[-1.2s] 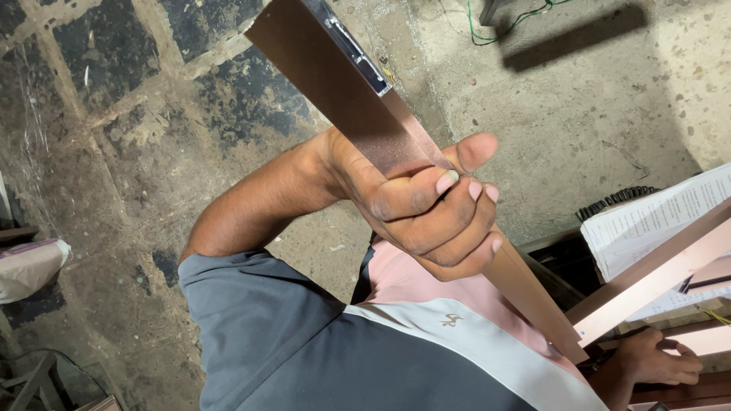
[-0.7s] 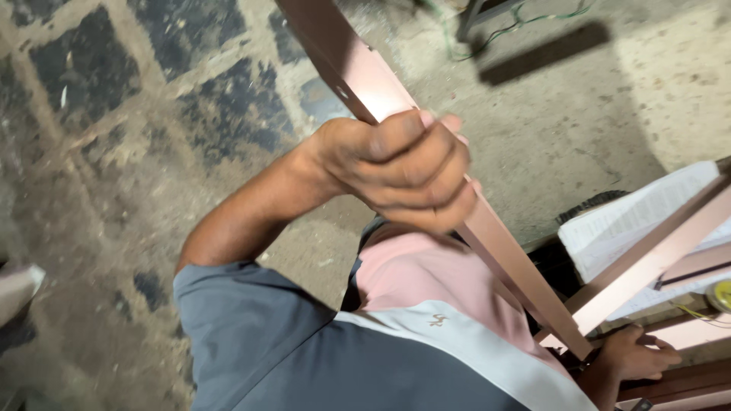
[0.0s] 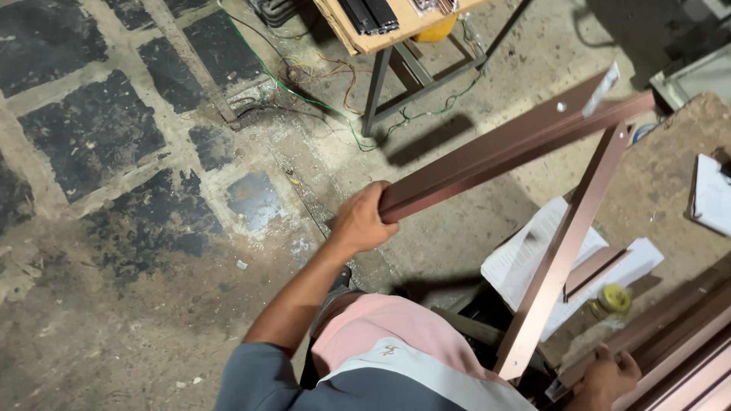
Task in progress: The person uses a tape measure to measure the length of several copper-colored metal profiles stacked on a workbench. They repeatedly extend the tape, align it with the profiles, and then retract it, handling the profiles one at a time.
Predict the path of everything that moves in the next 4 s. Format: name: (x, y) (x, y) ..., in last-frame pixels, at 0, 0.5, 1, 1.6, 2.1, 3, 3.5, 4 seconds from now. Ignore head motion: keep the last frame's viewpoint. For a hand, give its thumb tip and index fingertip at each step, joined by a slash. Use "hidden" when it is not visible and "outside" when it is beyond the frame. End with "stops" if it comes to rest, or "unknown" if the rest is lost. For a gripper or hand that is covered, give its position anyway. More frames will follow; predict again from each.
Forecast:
copper-colored metal profile with corner bracket: (497, 154) (497, 115) (493, 128) (464, 140) (420, 182) (239, 226) (219, 243) (196, 220)
copper-colored metal profile: (651, 323) (653, 200) (521, 142) (494, 160) (398, 194) (235, 239) (214, 257) (189, 232)
copper-colored metal profile with mitered ends: (565, 245) (565, 245) (565, 245) (565, 245) (565, 245) (546, 268) (536, 279) (534, 273)
left hand: (394, 221)/(387, 184) (468, 202)/(465, 196) (481, 218)/(487, 205) (462, 234)/(481, 224) (439, 223)/(413, 180) (219, 225)/(194, 203) (155, 245)/(153, 229) (127, 215)/(120, 198)
right hand: (599, 342)/(624, 351) (546, 300)/(573, 290) (468, 264)/(499, 244) (457, 273)/(497, 251) (423, 276)/(449, 260) (532, 261)/(579, 252) (520, 292)/(553, 281) (507, 311)/(537, 309)

